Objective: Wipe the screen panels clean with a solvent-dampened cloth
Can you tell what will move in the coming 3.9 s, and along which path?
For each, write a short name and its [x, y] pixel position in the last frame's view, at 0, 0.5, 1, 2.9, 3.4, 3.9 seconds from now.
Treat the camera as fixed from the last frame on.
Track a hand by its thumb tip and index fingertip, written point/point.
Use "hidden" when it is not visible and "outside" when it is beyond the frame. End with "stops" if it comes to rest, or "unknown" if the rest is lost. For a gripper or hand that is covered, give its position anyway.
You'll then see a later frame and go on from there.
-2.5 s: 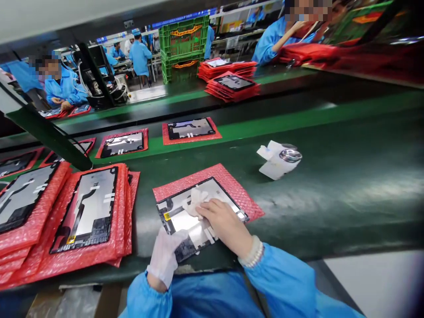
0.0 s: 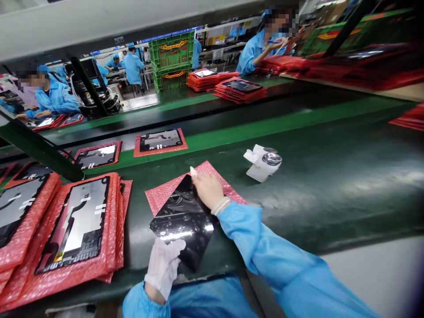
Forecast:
white wiping cloth: [193, 172] [187, 194] [246, 191] hidden hidden hidden
screen panel: [184, 221] [186, 218] [180, 195] [190, 139] stops
left hand: [183, 233]/[186, 226] [182, 231]/[186, 227] [173, 233]/[173, 219] [118, 196]/[125, 188] outside [57, 285]/[65, 270]
right hand: [193, 185]/[188, 184] [190, 207]/[186, 206] [246, 177]/[238, 182] [158, 174]/[155, 175] outside/[103, 314] [97, 182]/[104, 186]

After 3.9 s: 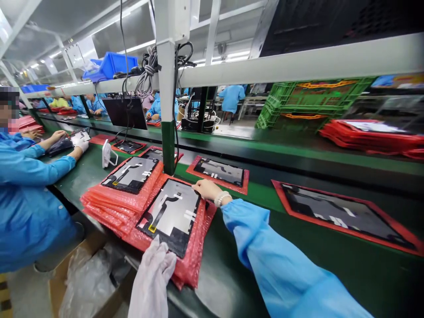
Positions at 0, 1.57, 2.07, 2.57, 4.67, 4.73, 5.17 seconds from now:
white wiping cloth: hidden outside [282, 306] [310, 310] outside outside outside
screen panel: [171, 212] outside outside outside outside outside outside
red bubble-wrap sleeve: [170, 219] outside stops
left hand: [157, 251]/[156, 241] outside/[296, 301] [290, 307]/[286, 301] outside/[304, 294] outside outside outside
right hand: [195, 186]/[198, 193] outside [282, 299]/[270, 297] [312, 308]/[304, 316] outside outside outside

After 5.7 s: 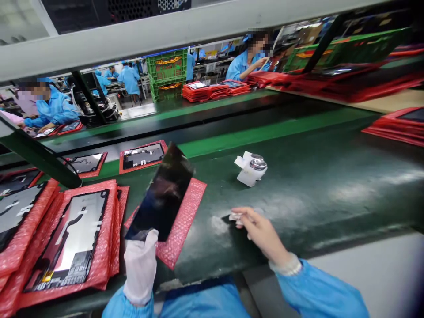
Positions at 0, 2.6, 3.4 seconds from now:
white wiping cloth: [235, 217] hidden [203, 201]
screen panel: [161, 194] [176, 145] [176, 145]
screen panel: [70, 238] [154, 246] [187, 213]
red bubble-wrap sleeve: [70, 244] [190, 202] [199, 206]
left hand: [155, 239]/[157, 230] [123, 270]/[125, 253] [176, 222]/[174, 213]
right hand: [239, 213]/[229, 210] [223, 202]/[223, 198] [212, 203]/[202, 199]

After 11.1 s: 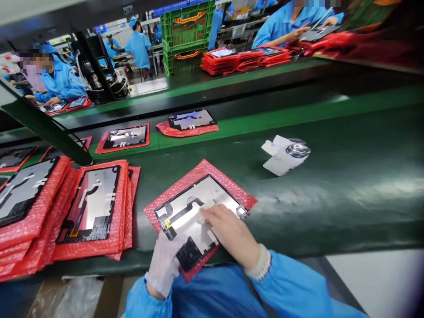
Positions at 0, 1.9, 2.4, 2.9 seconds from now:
white wiping cloth: [204, 217] hidden [234, 191] [277, 200]
screen panel: [199, 221] hidden [200, 217] [188, 200]

